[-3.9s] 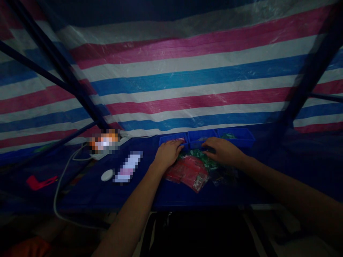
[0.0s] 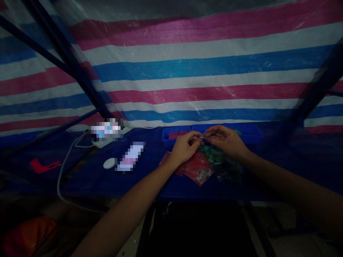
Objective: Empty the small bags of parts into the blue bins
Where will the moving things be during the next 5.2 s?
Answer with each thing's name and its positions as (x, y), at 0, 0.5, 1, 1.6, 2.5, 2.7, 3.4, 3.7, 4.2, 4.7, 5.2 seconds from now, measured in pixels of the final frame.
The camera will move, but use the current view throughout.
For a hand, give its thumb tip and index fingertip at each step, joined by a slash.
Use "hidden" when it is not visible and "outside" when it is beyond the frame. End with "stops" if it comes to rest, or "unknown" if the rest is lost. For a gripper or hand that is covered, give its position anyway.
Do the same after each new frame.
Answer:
small bag of green parts: hidden hidden hidden hidden hidden hidden hidden hidden (203, 149) (202, 144) (205, 137)
left hand: (202, 140)/(204, 137) (203, 142)/(202, 132) (201, 138)/(204, 134) (201, 140)/(200, 137) (205, 145)/(202, 134) (203, 144)/(203, 136) (202, 144)/(202, 136) (201, 139)/(201, 134) (207, 155)/(208, 146) (201, 145)/(205, 140) (204, 141)/(203, 133)
right hand: (207, 140)/(208, 132) (207, 141)/(206, 132) (208, 140)/(207, 137) (206, 140)/(207, 133) (205, 142)/(205, 135) (205, 142)/(204, 136) (205, 143)/(204, 137) (209, 135)/(209, 132) (214, 132)/(208, 127) (212, 134)/(208, 131) (206, 143)/(205, 135)

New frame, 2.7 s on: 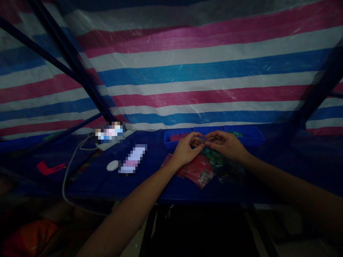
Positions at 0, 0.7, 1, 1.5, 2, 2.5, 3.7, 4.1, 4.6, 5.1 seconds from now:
small bag of green parts: hidden hidden hidden (204, 151) (204, 146) (206, 140) (203, 136) (201, 139) (205, 139) (199, 138)
left hand: (205, 147)/(204, 138) (203, 146)/(203, 138) (202, 142)/(202, 137) (208, 158)/(209, 149) (203, 148)/(207, 143) (205, 144)/(204, 135) (206, 146)/(206, 138) (203, 142)/(205, 140) (201, 142)/(202, 131) (203, 142)/(206, 138)
right hand: (206, 144)/(206, 139) (206, 145)/(206, 140) (210, 138)/(210, 135) (215, 134)/(210, 130) (213, 137)/(209, 133) (207, 145)/(206, 138) (213, 142)/(207, 142) (212, 142)/(208, 141) (210, 140)/(213, 131) (209, 144)/(208, 139)

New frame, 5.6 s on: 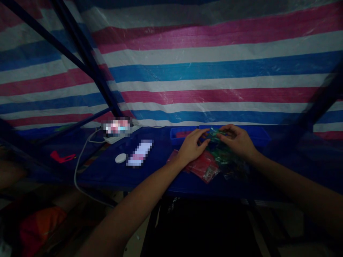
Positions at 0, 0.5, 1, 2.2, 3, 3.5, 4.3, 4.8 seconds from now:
small bag of green parts: (213, 134) (209, 136) (213, 133) (245, 132) stops
left hand: (211, 142)/(212, 130) (209, 140)/(209, 136) (209, 140)/(207, 134) (210, 148)/(212, 145) (213, 144)/(213, 144) (212, 142)/(212, 140) (208, 144)/(208, 127) (211, 141)/(213, 133)
right hand: (217, 137)/(219, 132) (217, 136)/(217, 131) (216, 136)/(218, 131) (222, 148)/(216, 146) (216, 138)/(217, 136) (214, 142)/(214, 138) (213, 143)/(210, 136) (216, 138)/(216, 134)

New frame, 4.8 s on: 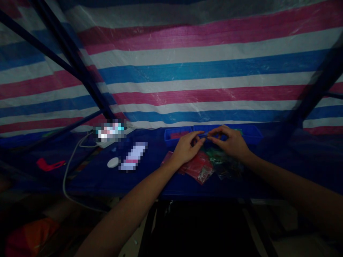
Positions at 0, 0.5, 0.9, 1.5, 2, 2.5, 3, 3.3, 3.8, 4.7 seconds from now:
left hand: (205, 141)/(207, 133) (203, 140)/(202, 136) (205, 143)/(202, 136) (202, 138)/(203, 135) (199, 139)/(201, 134) (199, 140)/(202, 138) (199, 141)/(202, 137) (199, 143)/(201, 136) (201, 139)/(203, 137) (196, 138)/(200, 131)
right hand: (210, 138)/(210, 135) (208, 144)/(204, 139) (208, 141)/(207, 133) (209, 143)/(206, 141) (215, 135)/(211, 129) (208, 152)/(202, 148) (207, 142)/(203, 136) (205, 140)/(203, 137) (207, 138)/(206, 136) (208, 152)/(203, 150)

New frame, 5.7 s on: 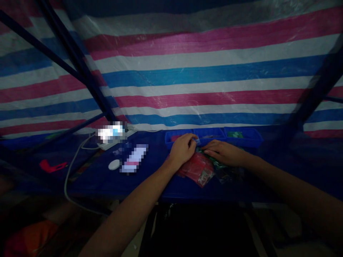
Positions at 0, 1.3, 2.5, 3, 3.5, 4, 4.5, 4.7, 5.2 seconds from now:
small bag of green parts: hidden hidden (205, 147) (214, 136) (208, 140) (208, 141) (205, 138) (206, 139) (203, 139)
left hand: (194, 141)/(199, 138) (197, 143)/(200, 141) (200, 140)/(204, 139) (203, 147)/(208, 141) (206, 147)/(207, 139) (206, 143)/(208, 136) (204, 143)/(203, 140) stops
right hand: (207, 153)/(201, 154) (207, 151)/(203, 153) (207, 153)/(201, 153) (214, 138)/(212, 136) (209, 145)/(207, 130) (209, 144)/(208, 140) (209, 143)/(209, 129) (209, 141)/(209, 132) (209, 142)/(208, 136)

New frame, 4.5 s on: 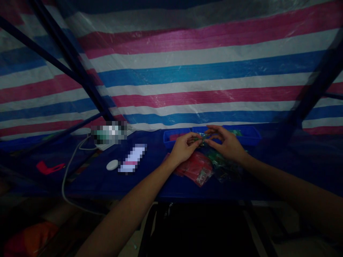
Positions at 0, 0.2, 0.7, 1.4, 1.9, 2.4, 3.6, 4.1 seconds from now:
left hand: (202, 142)/(202, 139) (203, 143)/(204, 141) (202, 142)/(203, 140) (204, 143)/(204, 136) (201, 142)/(201, 142) (204, 144)/(204, 132) (203, 141)/(202, 133) (202, 140)/(202, 138)
right hand: (207, 141)/(207, 128) (207, 140)/(208, 131) (207, 140)/(206, 135) (208, 138)/(211, 135) (208, 138)/(208, 134) (209, 139)/(212, 136) (209, 139)/(210, 136) (206, 149)/(205, 143)

